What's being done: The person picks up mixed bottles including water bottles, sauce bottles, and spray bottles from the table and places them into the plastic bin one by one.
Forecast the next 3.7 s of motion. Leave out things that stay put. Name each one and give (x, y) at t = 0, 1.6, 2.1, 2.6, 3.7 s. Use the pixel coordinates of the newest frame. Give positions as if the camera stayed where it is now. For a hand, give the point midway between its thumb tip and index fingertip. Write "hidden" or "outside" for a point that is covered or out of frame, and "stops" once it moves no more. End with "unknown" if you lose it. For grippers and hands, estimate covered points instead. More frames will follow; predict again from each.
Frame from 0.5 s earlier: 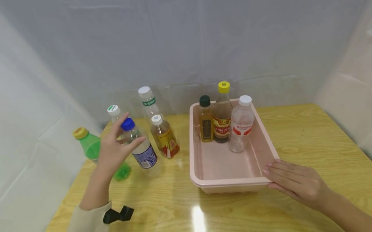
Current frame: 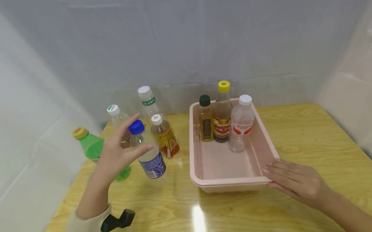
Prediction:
clear bottle with blue cap and purple label: (150, 156) (178, 120) (209, 122) (215, 128) (217, 133)
left hand: (143, 132) (162, 94) (200, 100) (212, 106) (217, 115)

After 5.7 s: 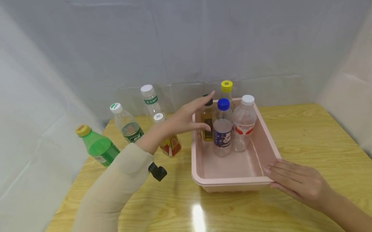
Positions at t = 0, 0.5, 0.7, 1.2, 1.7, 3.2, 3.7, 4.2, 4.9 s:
tea bottle with white cap and yellow-red label: (169, 141) (169, 141) (169, 141) (169, 141) (169, 141) (168, 138) (168, 134) (168, 127) (183, 117)

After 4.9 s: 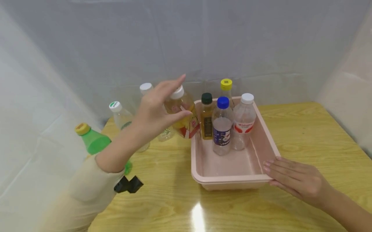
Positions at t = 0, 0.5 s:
tea bottle with white cap and yellow-red label: (184, 115) (208, 126)
left hand: (184, 97) (211, 107)

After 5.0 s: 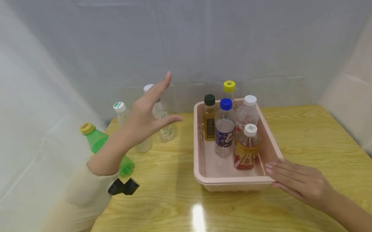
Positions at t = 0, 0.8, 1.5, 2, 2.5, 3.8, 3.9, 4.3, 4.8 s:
green soda bottle with yellow cap: (101, 143) (101, 143) (101, 143) (101, 143) (101, 143) (101, 143) (101, 143) (109, 150) (110, 150)

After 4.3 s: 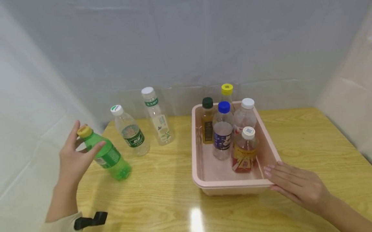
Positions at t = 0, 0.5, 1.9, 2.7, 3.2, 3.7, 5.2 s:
green soda bottle with yellow cap: (106, 154) (107, 154) (119, 155) (124, 154) (134, 154) (140, 151) (150, 130)
left hand: (90, 132) (92, 134) (103, 133) (110, 134) (120, 135) (123, 133) (126, 114)

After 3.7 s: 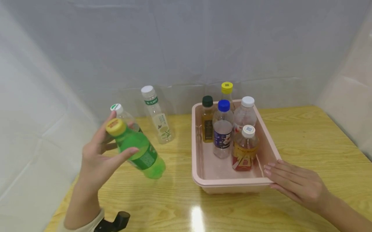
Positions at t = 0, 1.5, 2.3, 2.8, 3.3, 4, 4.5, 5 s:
green soda bottle with yellow cap: (139, 150) (146, 129) (167, 116) (184, 117) (196, 121) (204, 127) (206, 132) (210, 139)
left hand: (123, 132) (125, 113) (141, 96) (162, 95) (181, 98) (198, 108) (203, 113) (207, 120)

